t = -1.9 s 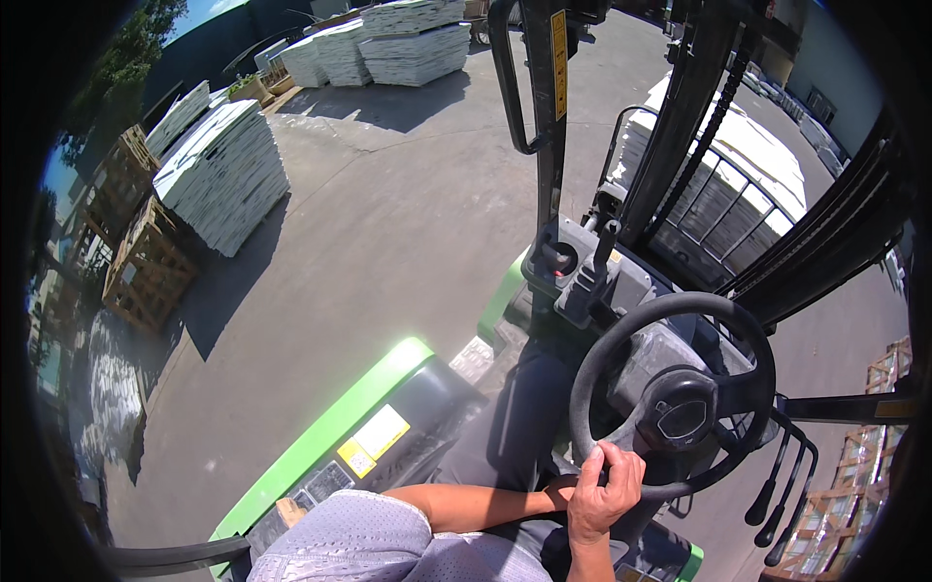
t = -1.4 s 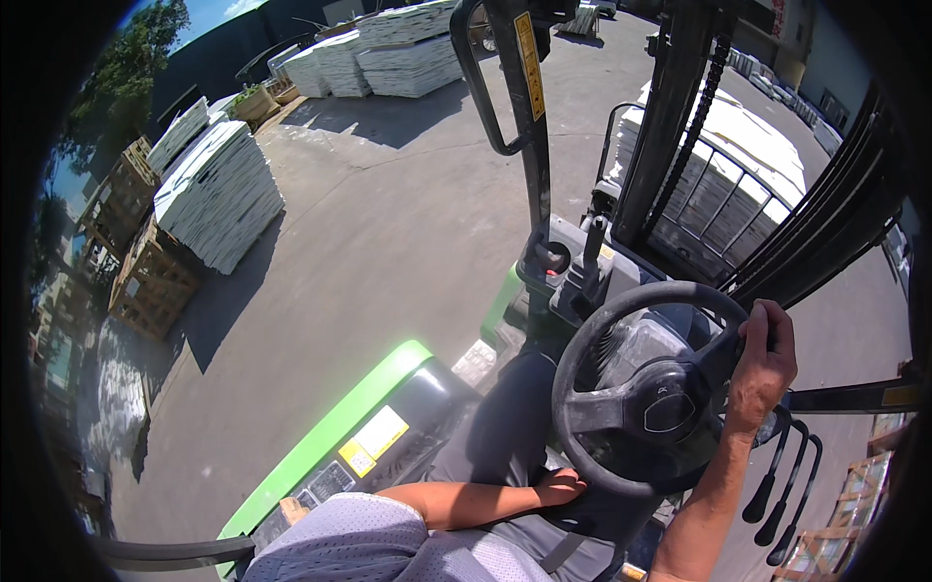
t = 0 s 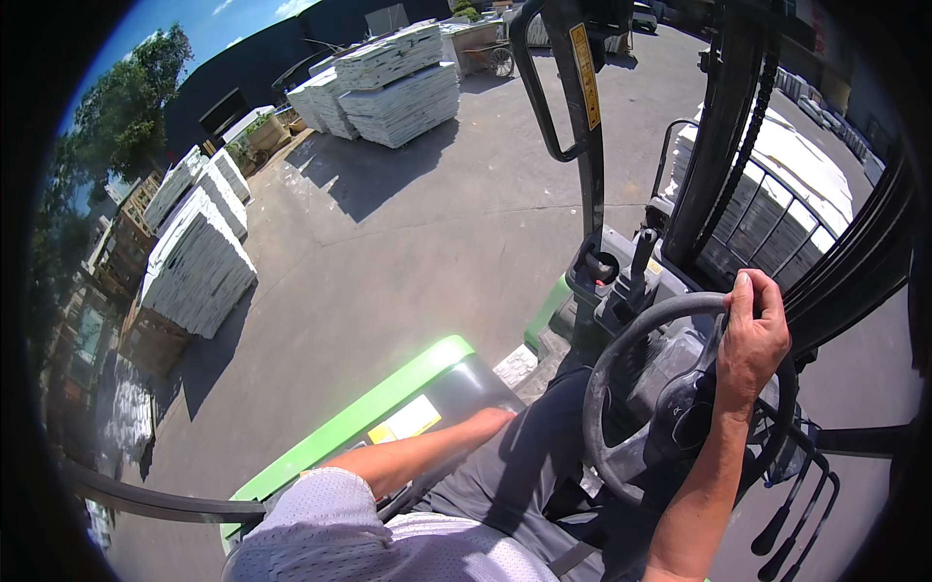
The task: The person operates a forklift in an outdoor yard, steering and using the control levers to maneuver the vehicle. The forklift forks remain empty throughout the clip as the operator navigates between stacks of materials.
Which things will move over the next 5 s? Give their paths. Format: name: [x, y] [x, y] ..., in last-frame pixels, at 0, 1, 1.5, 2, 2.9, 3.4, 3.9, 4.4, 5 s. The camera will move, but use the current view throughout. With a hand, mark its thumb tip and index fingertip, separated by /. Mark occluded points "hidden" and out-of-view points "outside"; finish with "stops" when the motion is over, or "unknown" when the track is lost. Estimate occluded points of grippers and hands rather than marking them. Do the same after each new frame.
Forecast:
black steering wheel: [689, 402] [704, 187] [672, 184] [655, 180] [614, 181] [590, 190] [567, 194] [580, 238] [651, 230]
left hand: [514, 415]/[516, 420] [555, 223]/[549, 230] [615, 326]/[610, 326] [589, 345]/[587, 342] [566, 338]/[569, 337] [547, 344]/[551, 342] [544, 361]/[546, 359] [551, 379]/[556, 378] [593, 385]/[590, 386]
right hand: [742, 280]/[739, 276] [669, 215]/[677, 209] [614, 193]/[621, 186] [598, 197]/[603, 192] [569, 215]/[573, 208] [652, 195]/[658, 196] [586, 120]/[584, 121] [511, 248]/[510, 244] [728, 221]/[732, 219]

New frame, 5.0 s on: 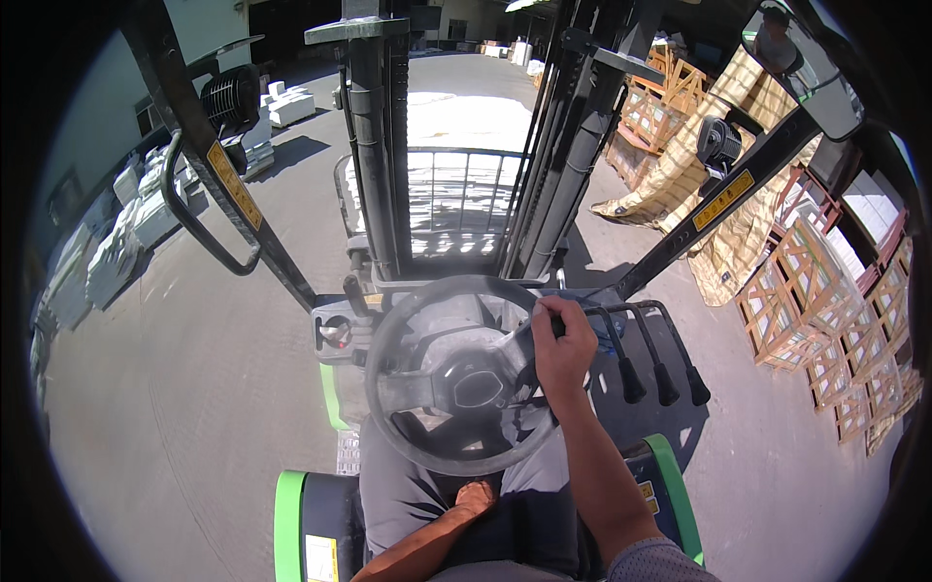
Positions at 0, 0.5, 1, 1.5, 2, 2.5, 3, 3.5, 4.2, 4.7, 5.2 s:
black steering wheel: [470, 378] [514, 282] [545, 234] [534, 196] [548, 169] [514, 134] [503, 108] [492, 92] [493, 83] [505, 82] [495, 78]
left hand: [491, 489]/[486, 490] [512, 444]/[503, 445] [539, 381]/[532, 388] [535, 328]/[529, 337] [556, 269]/[551, 277] [526, 225]/[521, 233] [516, 176]/[513, 190] [504, 151]/[501, 160] [503, 132]/[501, 140] [513, 117]/[512, 122] [503, 110]/[502, 115]
right hand: [542, 307]/[546, 302] [562, 248]/[565, 242] [590, 222]/[591, 219] [578, 193]/[578, 191] [582, 155]/[582, 155] [531, 115]/[533, 114] [504, 91]/[505, 89] [494, 81]/[495, 79] [496, 74]/[496, 72] [505, 71]/[505, 71] [493, 69]/[494, 69]

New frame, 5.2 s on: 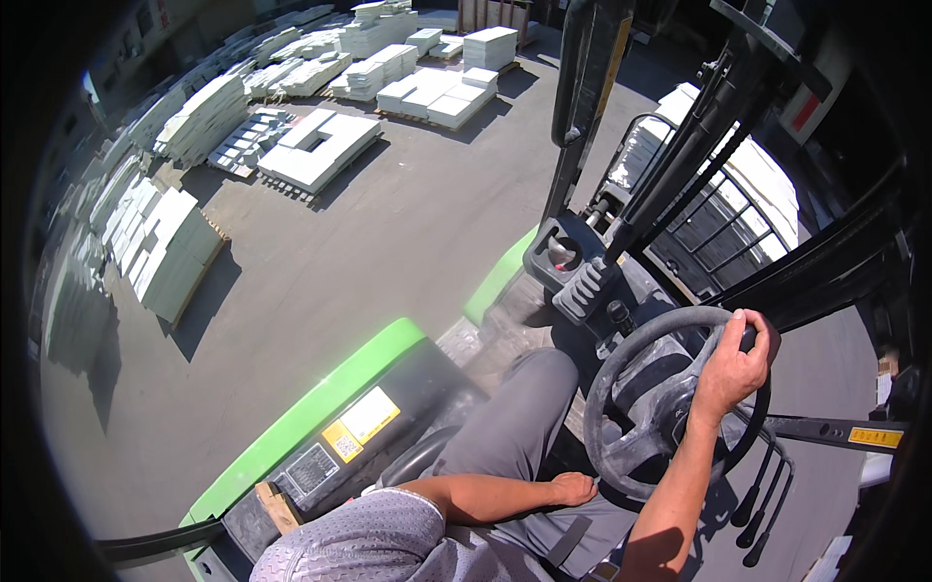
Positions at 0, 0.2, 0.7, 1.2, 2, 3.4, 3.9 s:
black steering wheel: [677, 407] [712, 330] [739, 230] [770, 177] [776, 150] [771, 94] [771, 80]
left hand: [598, 488]/[581, 492] [632, 440]/[615, 446] [686, 342]/[675, 349] [730, 278]/[723, 282] [755, 213]/[750, 218] [763, 141]/[759, 144] [762, 125]/[760, 128]
right hand: [742, 315]/[747, 314] [753, 252]/[757, 251] [759, 187]/[762, 186] [783, 148]/[784, 149] [790, 166]/[791, 168] [765, 84]/[765, 84] [762, 72]/[763, 71]

